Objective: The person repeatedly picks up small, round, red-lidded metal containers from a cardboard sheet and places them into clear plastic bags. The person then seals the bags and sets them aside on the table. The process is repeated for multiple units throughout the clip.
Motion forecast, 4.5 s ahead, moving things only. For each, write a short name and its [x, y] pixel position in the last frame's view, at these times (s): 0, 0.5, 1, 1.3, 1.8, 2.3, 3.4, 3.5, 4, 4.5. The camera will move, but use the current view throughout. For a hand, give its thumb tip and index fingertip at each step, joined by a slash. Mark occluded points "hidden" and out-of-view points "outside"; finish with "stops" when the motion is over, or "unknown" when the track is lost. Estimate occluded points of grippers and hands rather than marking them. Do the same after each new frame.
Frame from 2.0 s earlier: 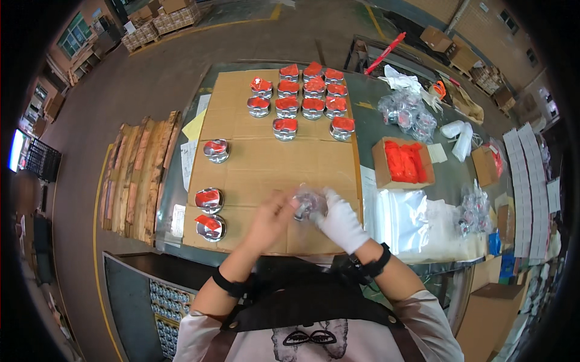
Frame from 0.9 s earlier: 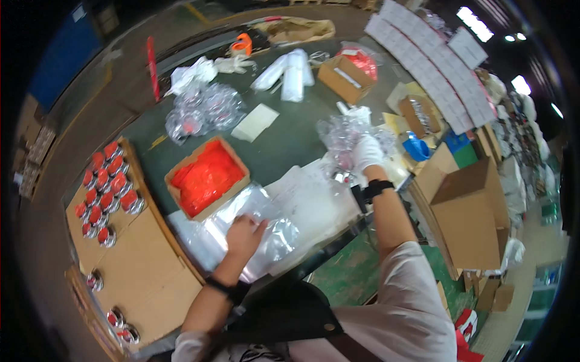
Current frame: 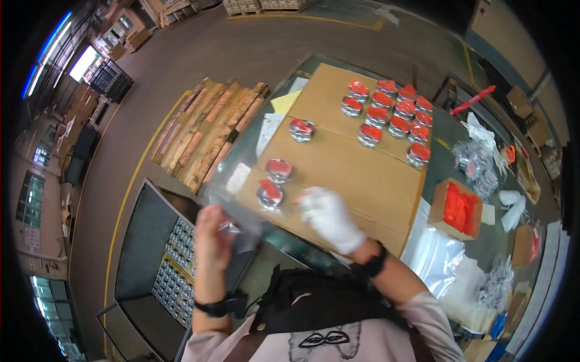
red-topped metal container: [270, 195] [339, 198] [349, 200] [342, 194] [336, 196] [440, 244] hidden hidden hidden hidden
clear plastic bag: [234, 220] [309, 192] [342, 201] [342, 192] [337, 193] [442, 243] hidden hidden hidden hidden
red-topped metal container: [278, 170] [278, 170] [278, 170] [278, 170] [278, 170] [278, 170] [278, 170] [278, 170] [338, 172] [327, 195]
clear plastic bag: hidden hidden hidden hidden hidden hidden [386, 211] [298, 170] [284, 172] [328, 191]
left hand: [217, 208]/[219, 206] [307, 210]/[310, 198] [359, 226]/[364, 218] [327, 177]/[338, 183] [333, 211]/[331, 196] [416, 240]/[419, 228] [358, 213]/[359, 205] [249, 184]/[252, 179] [297, 185]/[299, 185] [347, 220]/[350, 207]
right hand: [300, 197]/[298, 206] [338, 212]/[335, 200] [349, 196]/[346, 191] [346, 209]/[357, 187] [344, 208]/[344, 203] [454, 259]/[461, 247] [382, 200]/[386, 210] [327, 163]/[328, 168] [339, 175]/[335, 174] [327, 191]/[326, 194]

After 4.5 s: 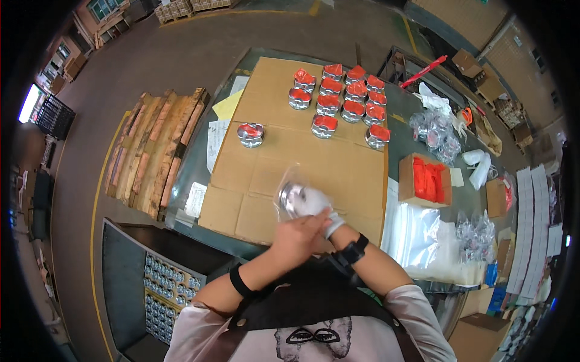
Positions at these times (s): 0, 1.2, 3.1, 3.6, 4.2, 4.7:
red-topped metal container: [294, 197] [374, 220] hidden hidden hidden hidden
clear plastic bag: [295, 195] [373, 218] hidden hidden hidden hidden
red-topped metal container: [378, 137] [378, 137] [348, 152] [299, 182] [317, 196] [301, 183]
clear plastic bag: hidden hidden [295, 188] [288, 173] [313, 193] [299, 180]
left hand: [323, 222]/[323, 208] [338, 204]/[340, 197] [306, 194]/[306, 191] [321, 199]/[325, 188] [303, 202]/[301, 197] [298, 197]/[297, 188]
right hand: [293, 193]/[292, 196] [377, 227]/[371, 223] [351, 160]/[344, 163] [300, 192]/[302, 192] [318, 196]/[321, 186] [296, 191]/[297, 190]

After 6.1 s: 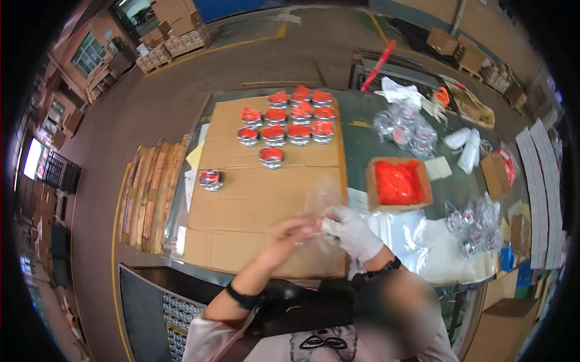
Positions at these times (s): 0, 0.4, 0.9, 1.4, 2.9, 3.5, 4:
red-topped metal container: [271, 157] [274, 159] [272, 221] [257, 221] [460, 243] stops
clear plastic bag: [324, 217] [193, 190] [251, 215] [260, 217] [460, 242] stops
red-topped metal container: [211, 180] [211, 180] [211, 180] [211, 180] [211, 180] [211, 180] [233, 192]
clear plastic bag: hidden hidden hidden hidden [410, 244] [188, 213] [227, 215]
left hand: [308, 231]/[311, 224] [205, 219]/[203, 213] [254, 209]/[260, 207] [246, 223]/[249, 222] [402, 243]/[396, 240] [164, 242]/[166, 241] [252, 225]/[252, 218]
right hand: [320, 220]/[322, 226] [275, 156]/[278, 156] [265, 226]/[264, 216] [267, 227]/[268, 210] [425, 242]/[431, 236] [219, 188]/[224, 194] [237, 204]/[236, 194]

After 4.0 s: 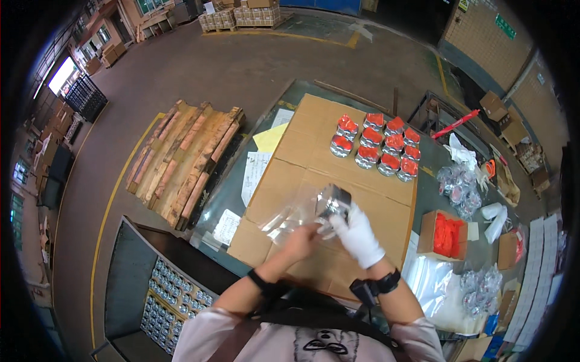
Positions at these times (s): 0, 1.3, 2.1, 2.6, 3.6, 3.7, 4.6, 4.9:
red-topped metal container: [333, 204] [317, 221] [487, 312] hidden hidden hidden hidden hidden
clear plastic bag: [294, 217] [316, 218] [487, 310] hidden hidden hidden hidden hidden
red-topped metal container: [408, 169] [408, 169] [408, 169] [408, 169] [411, 192] [387, 207] [355, 243] [343, 239]
clear plastic bag: hidden hidden [422, 292] [429, 284] [317, 224] [318, 236] [345, 235] [336, 233]
left hand: [318, 236]/[320, 229] [309, 232]/[306, 220] [426, 280]/[420, 274] [436, 287]/[433, 281] [345, 222]/[339, 229] [349, 232]/[344, 238] [342, 228]/[345, 230] [331, 252]/[331, 244]
right hand: [331, 217]/[328, 205] [321, 224]/[321, 225] [485, 307]/[486, 307] [450, 291]/[449, 289] [406, 198]/[400, 193] [380, 217]/[382, 202] [350, 246]/[357, 232] [349, 255]/[342, 246]

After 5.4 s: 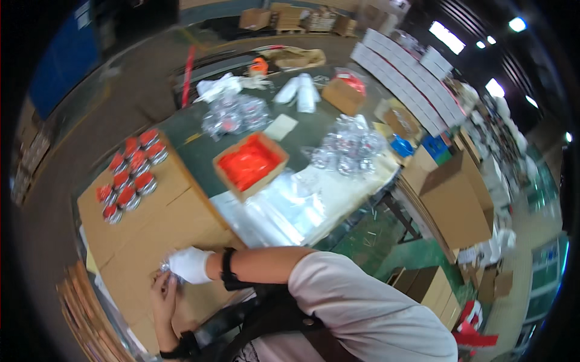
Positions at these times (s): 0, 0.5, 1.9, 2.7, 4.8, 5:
red-topped metal container: [171, 271] [361, 166] hidden hidden hidden hidden
clear plastic bag: [170, 270] [356, 167] hidden hidden hidden hidden
red-topped metal container: [145, 183] [145, 183] [145, 183] [145, 183] [156, 223] [175, 253]
clear plastic bag: hidden hidden hidden hidden [188, 258] [172, 267]
left hand: [172, 281]/[167, 271] [307, 211]/[305, 202] [309, 162]/[300, 160] [314, 178]/[309, 175] [191, 249]/[192, 248] [168, 254]/[169, 249]
right hand: [180, 272]/[179, 269] [358, 169]/[356, 169] [435, 106]/[431, 107] [439, 105]/[435, 106] [165, 222]/[165, 217] [191, 253]/[182, 239]

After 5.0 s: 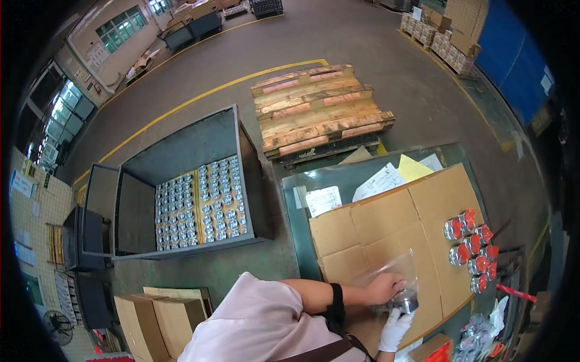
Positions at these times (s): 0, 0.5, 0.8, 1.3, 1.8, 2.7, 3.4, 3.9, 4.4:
red-topped metal container: [405, 300] [400, 297] [396, 299] [399, 318] outside hidden hidden hidden hidden
clear plastic bag: [390, 281] [404, 300] [395, 297] [386, 291] outside hidden hidden hidden hidden
red-topped metal container: [478, 284] [478, 284] [478, 284] [478, 284] [478, 284] [481, 287] [391, 301] [397, 315] [384, 304]
clear plastic bag: hidden hidden hidden hidden outside [407, 210] [396, 285] [393, 308] [381, 297]
left hand: [404, 284]/[406, 283] [407, 276]/[410, 282] [378, 303]/[382, 296] [390, 281]/[392, 276] outside [380, 216]/[382, 220] [402, 295]/[408, 290] [394, 302]/[396, 302] [361, 305]/[371, 297]
right hand: [396, 308]/[410, 300] [391, 320]/[420, 307] [394, 310]/[405, 300] [385, 301]/[387, 298] outside [475, 284]/[475, 282] [375, 310]/[385, 307] [393, 313]/[408, 310] [374, 303]/[375, 298]

